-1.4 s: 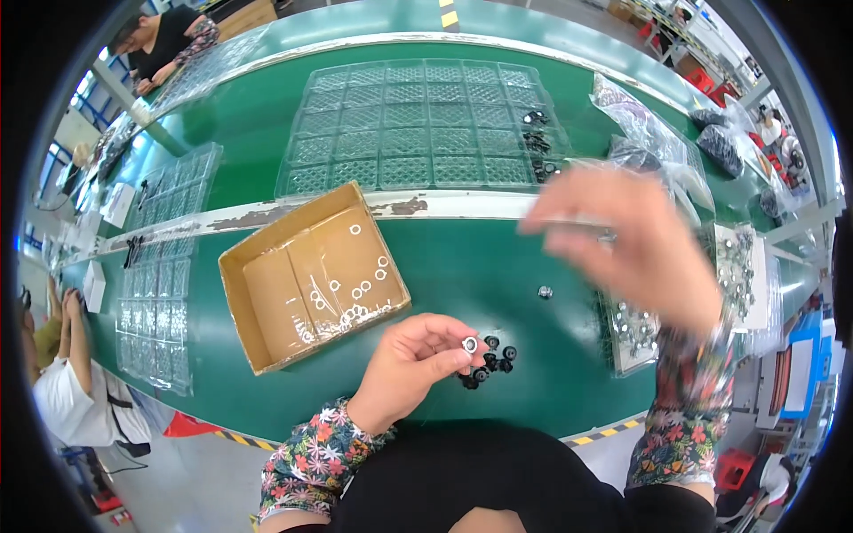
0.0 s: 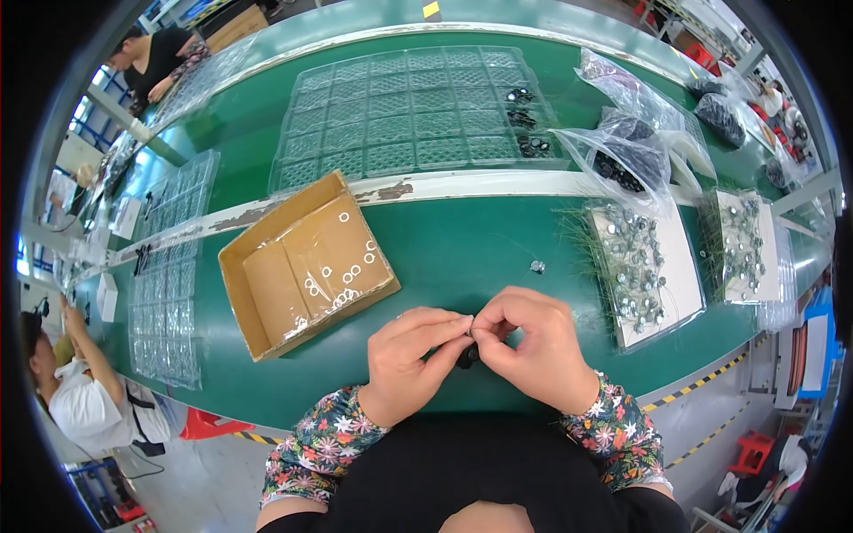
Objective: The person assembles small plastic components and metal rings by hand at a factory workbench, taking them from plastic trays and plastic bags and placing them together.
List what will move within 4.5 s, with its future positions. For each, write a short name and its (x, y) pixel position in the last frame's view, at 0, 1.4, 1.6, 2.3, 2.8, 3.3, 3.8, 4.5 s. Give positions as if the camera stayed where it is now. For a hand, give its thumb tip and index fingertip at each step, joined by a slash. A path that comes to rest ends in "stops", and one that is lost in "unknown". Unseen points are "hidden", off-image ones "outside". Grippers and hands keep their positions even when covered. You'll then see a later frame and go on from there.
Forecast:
left hand: (470, 339)/(473, 321) (452, 327)/(456, 311) (445, 324)/(448, 307) (452, 332)/(451, 313) (458, 333)/(455, 316) (453, 328)/(452, 313) (454, 322)/(456, 309) (447, 316)/(451, 301)
right hand: (487, 331)/(494, 331) (482, 337)/(476, 322) (479, 340)/(469, 319) (482, 334)/(482, 324) (482, 330)/(483, 324) (485, 189)/(484, 179) (473, 150)/(476, 150) (482, 328)/(482, 315)

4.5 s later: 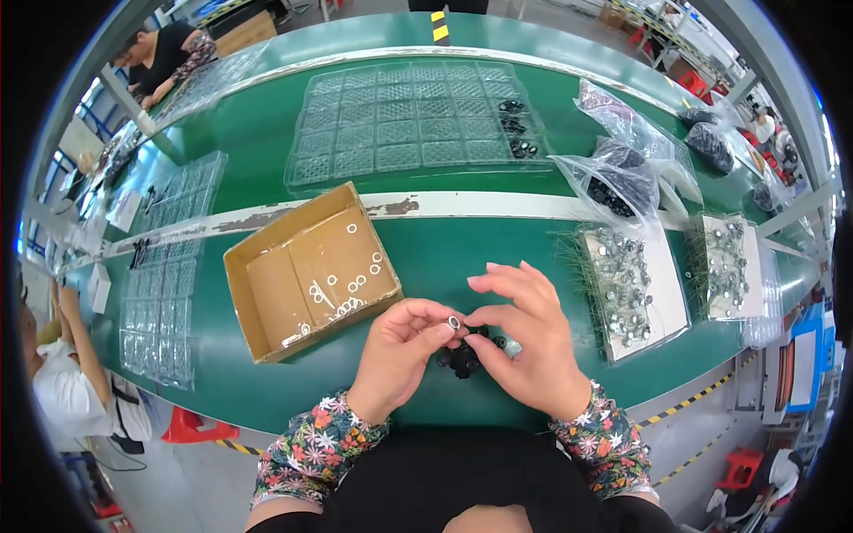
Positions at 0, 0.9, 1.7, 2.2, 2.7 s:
left hand: (450, 325)/(453, 312) (455, 338)/(453, 327) (459, 344)/(462, 329) (457, 344)/(460, 330) (443, 338)/(455, 319)
right hand: (483, 337)/(484, 324) (483, 342)/(478, 328) (487, 338)/(486, 342) (485, 336)/(490, 337) (562, 286)/(566, 283)

